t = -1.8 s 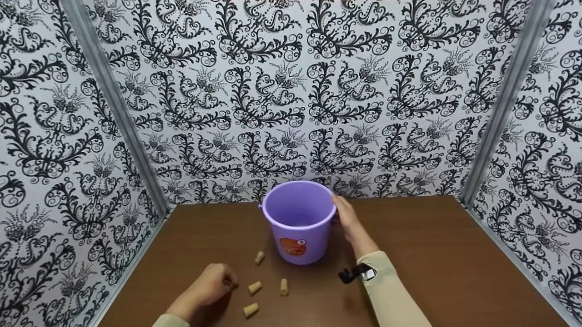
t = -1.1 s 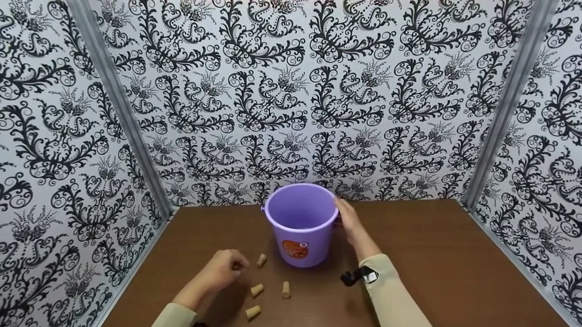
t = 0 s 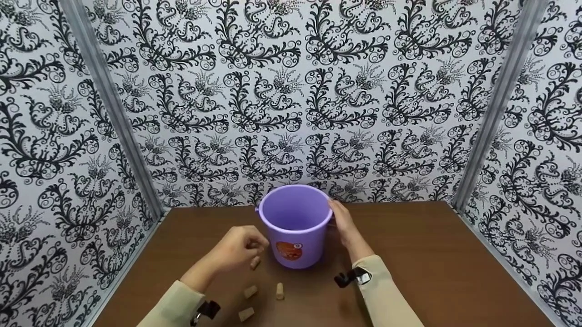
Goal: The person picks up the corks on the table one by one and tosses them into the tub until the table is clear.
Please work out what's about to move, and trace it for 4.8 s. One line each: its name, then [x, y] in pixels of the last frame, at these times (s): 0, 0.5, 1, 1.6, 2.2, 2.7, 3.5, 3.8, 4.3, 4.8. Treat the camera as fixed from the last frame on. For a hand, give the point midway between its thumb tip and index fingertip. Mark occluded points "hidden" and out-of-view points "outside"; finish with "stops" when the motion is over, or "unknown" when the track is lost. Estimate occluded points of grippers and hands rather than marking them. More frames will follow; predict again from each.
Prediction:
tan cork: [255, 244] [266, 231] [270, 224] [274, 209] [277, 200] [279, 195] [291, 188] [294, 188] hidden hidden
left hand: [265, 251] [279, 237] [282, 230] [282, 215] [284, 205] [285, 202] [297, 194] [300, 193] [303, 194] [296, 197]

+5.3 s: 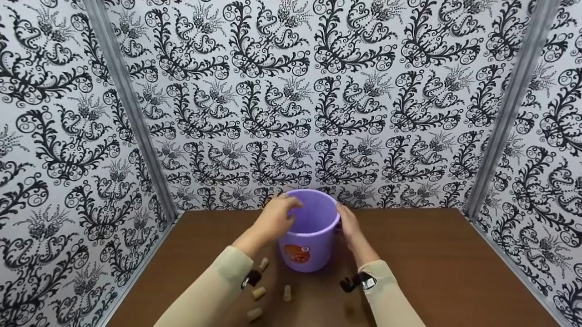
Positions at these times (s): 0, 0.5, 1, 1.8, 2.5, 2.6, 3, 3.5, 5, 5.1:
left hand: [298, 214] [286, 231] [269, 252] [266, 278] [265, 294] stops

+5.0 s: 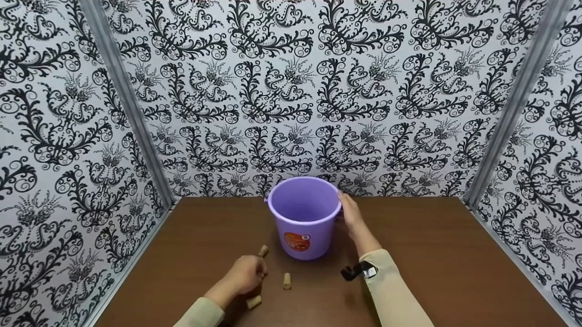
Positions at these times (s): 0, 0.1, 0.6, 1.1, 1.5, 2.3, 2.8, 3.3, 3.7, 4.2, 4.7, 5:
tan cork: [261, 275] [261, 275] [261, 276] [254, 262] [249, 250] [257, 232] [265, 218] [268, 210] [273, 204] [283, 197] [291, 194] [290, 195]
left hand: [265, 279] [265, 279] [264, 280] [259, 265] [253, 255] [261, 237] [269, 221] [274, 212] [278, 207] [289, 201] [296, 199] [294, 201]

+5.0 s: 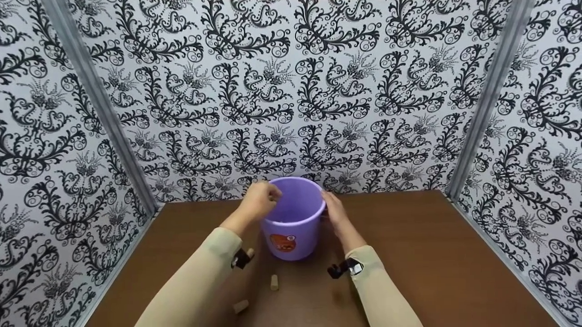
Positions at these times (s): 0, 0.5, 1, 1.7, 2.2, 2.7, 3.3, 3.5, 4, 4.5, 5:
left hand: [278, 202] [283, 200] [293, 198] [288, 208] [268, 232] [254, 254] [242, 287] [247, 295] [250, 308] [250, 315] [247, 314]

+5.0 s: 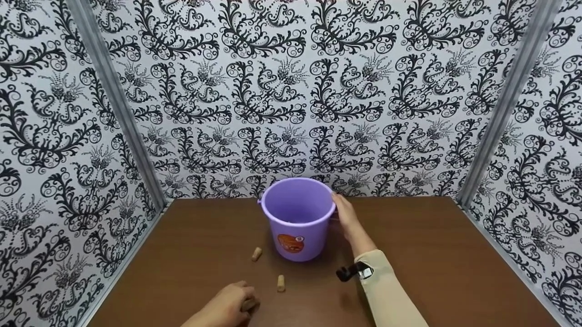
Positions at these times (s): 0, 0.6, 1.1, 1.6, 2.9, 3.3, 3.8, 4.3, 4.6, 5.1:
tan cork: [248, 304] [247, 306] [247, 306] [248, 305] [247, 292] [247, 284] [245, 268] [251, 256] [260, 246] [266, 236]
left hand: [254, 314] [254, 311] [255, 311] [256, 310] [256, 295] [256, 284] [256, 270] [260, 256] [268, 248] [274, 237]

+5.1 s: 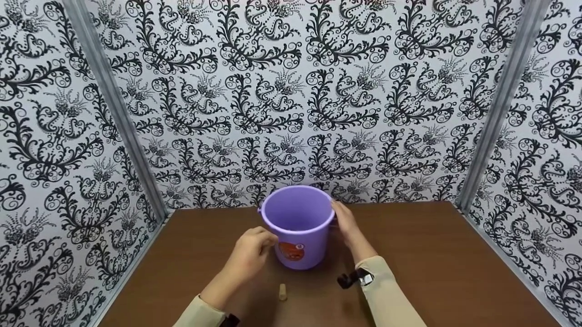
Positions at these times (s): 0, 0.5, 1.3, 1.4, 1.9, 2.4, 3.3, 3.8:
tan cork: [266, 244] [271, 236] [276, 222] [277, 220] [283, 212] [287, 206] [300, 193] hidden
left hand: [274, 245] [278, 236] [284, 221] [285, 220] [289, 214] [294, 209] [305, 197] [300, 198]

